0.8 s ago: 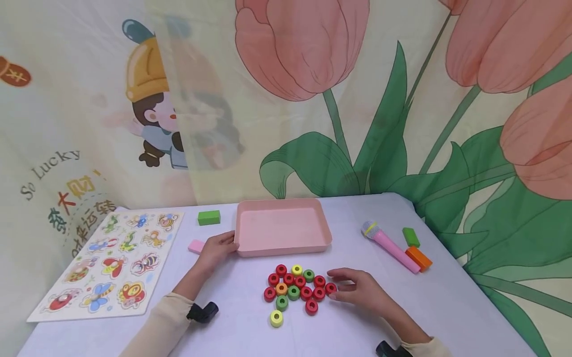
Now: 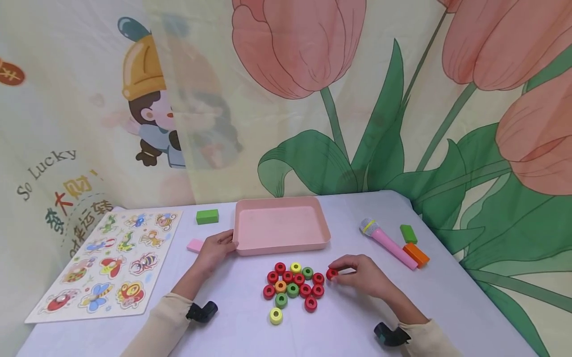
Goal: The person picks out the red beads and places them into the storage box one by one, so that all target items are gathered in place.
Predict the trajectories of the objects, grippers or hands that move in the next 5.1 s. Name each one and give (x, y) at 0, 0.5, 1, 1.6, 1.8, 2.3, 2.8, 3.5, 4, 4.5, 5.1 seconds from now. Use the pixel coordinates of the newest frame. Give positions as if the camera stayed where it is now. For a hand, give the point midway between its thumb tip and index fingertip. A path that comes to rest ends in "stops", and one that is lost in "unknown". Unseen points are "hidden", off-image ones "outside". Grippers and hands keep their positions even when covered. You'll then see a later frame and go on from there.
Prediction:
red bead: (332, 274) (317, 224) (302, 204) (295, 211) stops
red bead: (318, 279) (318, 279) (318, 279) (318, 279) (318, 279) (318, 279) (318, 279) (317, 279) (319, 263) (311, 227) (300, 222)
right hand: (329, 273) (316, 225) (299, 204) (293, 214) (292, 214) (301, 207) (317, 251) (315, 280) (317, 263) (309, 228) (300, 222)

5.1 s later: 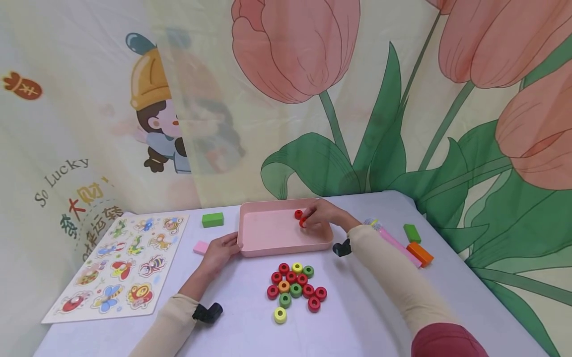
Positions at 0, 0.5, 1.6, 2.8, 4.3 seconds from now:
red bead: (321, 294) (321, 294) (321, 294) (320, 264) (281, 217)
right hand: (302, 224) (301, 227) (316, 252) (318, 265) (278, 219)

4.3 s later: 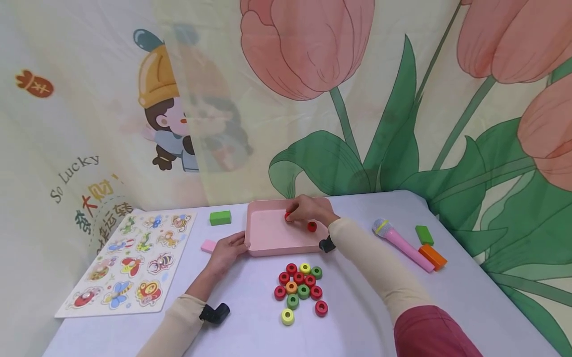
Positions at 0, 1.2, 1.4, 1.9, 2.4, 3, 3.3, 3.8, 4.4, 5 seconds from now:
red bead: (321, 308) (321, 308) (321, 308) (321, 308) (320, 308) (321, 266) (311, 240) (298, 229) (294, 233) (294, 235)
right hand: (286, 218) (291, 226) (302, 246) (317, 296) (315, 312) (317, 267) (308, 240) (295, 229) (290, 233) (291, 234)

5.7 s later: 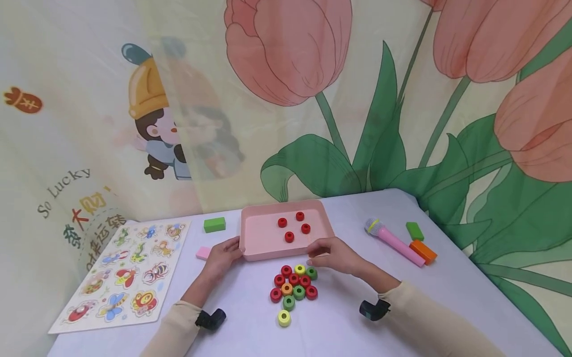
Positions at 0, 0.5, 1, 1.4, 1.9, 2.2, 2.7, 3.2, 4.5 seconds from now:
red bead: (311, 293) (311, 293) (311, 291) (315, 273) (316, 227) (309, 231) (307, 235) stops
right hand: (305, 258) (311, 287) (307, 292) (313, 272) (314, 226) (308, 229) (305, 233) (305, 238) (308, 286)

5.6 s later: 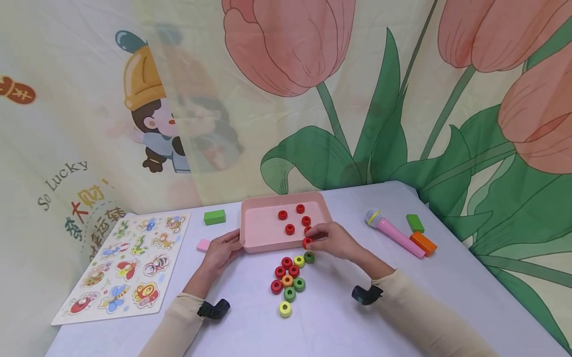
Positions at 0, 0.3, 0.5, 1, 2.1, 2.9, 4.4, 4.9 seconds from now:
red bead: (307, 243) (301, 217) (297, 214) (292, 217) stops
red bead: (294, 271) (294, 271) (294, 271) (294, 271) (294, 271) (294, 270) (275, 221) (273, 226)
right hand: (304, 243) (300, 216) (294, 212) (289, 216) (292, 222) (291, 271) (272, 219) (269, 224)

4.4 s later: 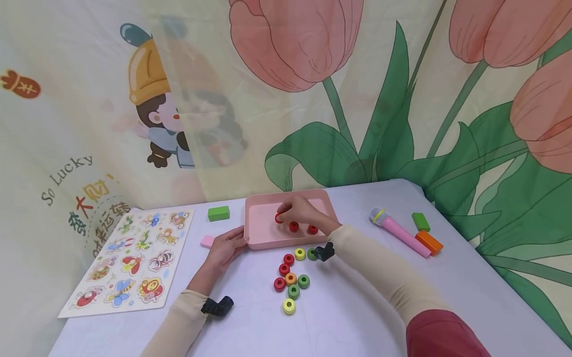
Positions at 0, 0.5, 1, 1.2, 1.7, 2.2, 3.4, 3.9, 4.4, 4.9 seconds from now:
red bead: (289, 260) (289, 260) (289, 260) (289, 260) (289, 260) (288, 259) (287, 244) (278, 215) (272, 207) (270, 209)
right hand: (276, 216) (273, 221) (274, 217) (278, 223) (284, 252) (282, 262) (284, 245) (277, 215) (269, 206) (265, 209)

